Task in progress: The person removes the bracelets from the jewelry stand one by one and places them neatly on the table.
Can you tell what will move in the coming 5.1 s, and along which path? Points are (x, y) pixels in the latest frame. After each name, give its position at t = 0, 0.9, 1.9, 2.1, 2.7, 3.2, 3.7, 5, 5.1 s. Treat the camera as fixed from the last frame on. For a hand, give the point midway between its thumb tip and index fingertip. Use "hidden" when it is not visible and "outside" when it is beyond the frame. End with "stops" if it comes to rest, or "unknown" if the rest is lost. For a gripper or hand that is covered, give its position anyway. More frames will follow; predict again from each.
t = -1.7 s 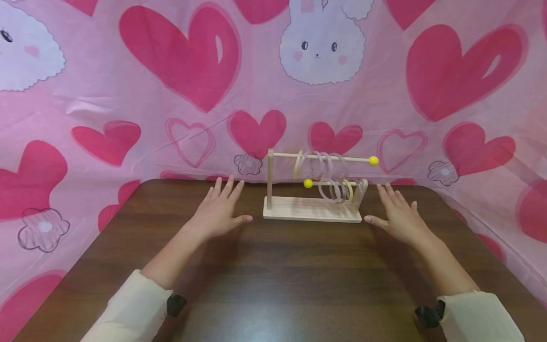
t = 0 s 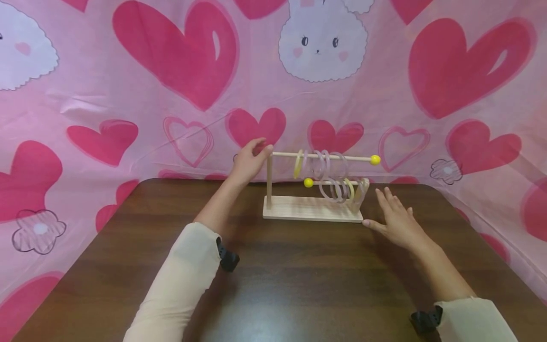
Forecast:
translucent mauve bracelet: (338, 166) (338, 166) (338, 166) (338, 166) (338, 166) (337, 166) (337, 166) (346, 162) (348, 162)

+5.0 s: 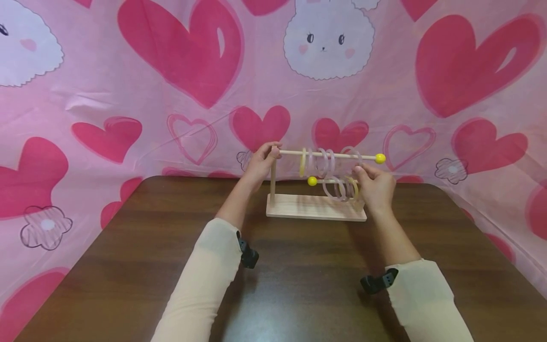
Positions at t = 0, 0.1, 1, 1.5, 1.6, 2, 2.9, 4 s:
translucent mauve bracelet: (350, 161) (352, 160) (362, 161) (367, 161) (368, 161) (372, 162) (381, 161) (397, 163)
right hand: (360, 165) (361, 164) (369, 164) (371, 163) (372, 164) (379, 164) (387, 165) (403, 165)

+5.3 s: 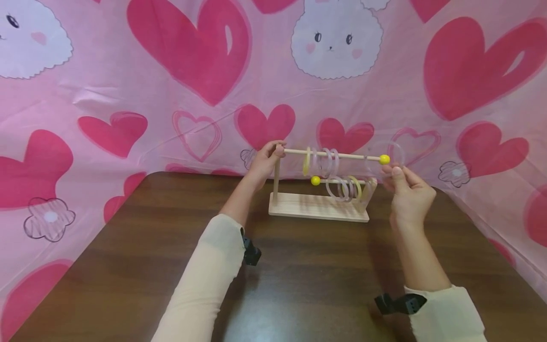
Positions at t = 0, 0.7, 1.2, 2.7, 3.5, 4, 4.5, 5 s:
translucent mauve bracelet: (385, 162) (363, 166) (349, 175) (311, 198) (299, 212) (294, 217) (291, 225) (289, 233)
right hand: (397, 164) (378, 168) (364, 175) (326, 196) (311, 208) (305, 212) (302, 219) (298, 227)

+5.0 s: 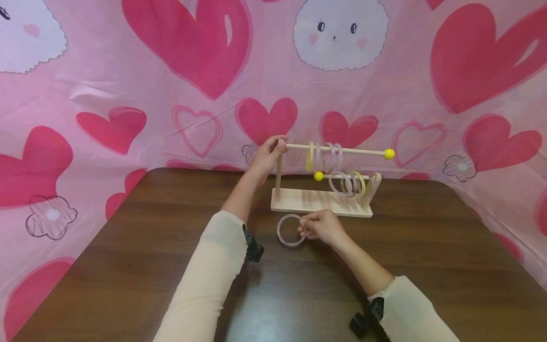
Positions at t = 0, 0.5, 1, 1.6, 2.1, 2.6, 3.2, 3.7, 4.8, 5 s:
right hand: (301, 223) (301, 225) (299, 231) (299, 229) (301, 226) (301, 221) (315, 195) (328, 183) (341, 172) (343, 168)

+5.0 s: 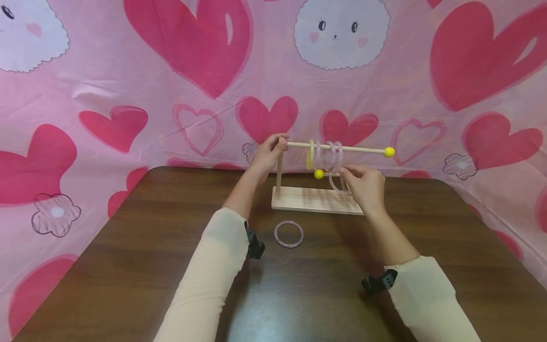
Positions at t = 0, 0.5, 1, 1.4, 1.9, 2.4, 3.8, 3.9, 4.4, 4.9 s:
pale pink bracelet: (338, 155) (338, 155) (338, 155) (338, 154) (338, 154) (341, 153) (354, 151) (355, 151) (361, 151) (365, 152)
right hand: (343, 167) (342, 161) (341, 157) (341, 158) (343, 157) (348, 156) (361, 157) (362, 157) (368, 157) (371, 158)

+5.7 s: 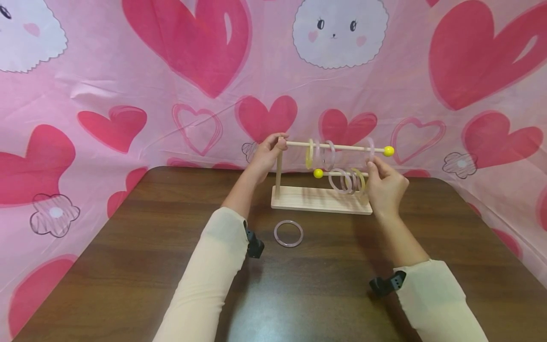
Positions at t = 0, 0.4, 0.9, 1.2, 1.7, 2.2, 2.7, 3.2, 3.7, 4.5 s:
pale pink bracelet: (369, 152) (373, 153) (376, 154) (379, 153) (383, 152) (386, 152) (388, 151) (392, 154) (387, 157) (376, 164)
right hand: (374, 158) (377, 159) (380, 160) (383, 160) (386, 158) (390, 157) (394, 156) (397, 157) (395, 161) (388, 168)

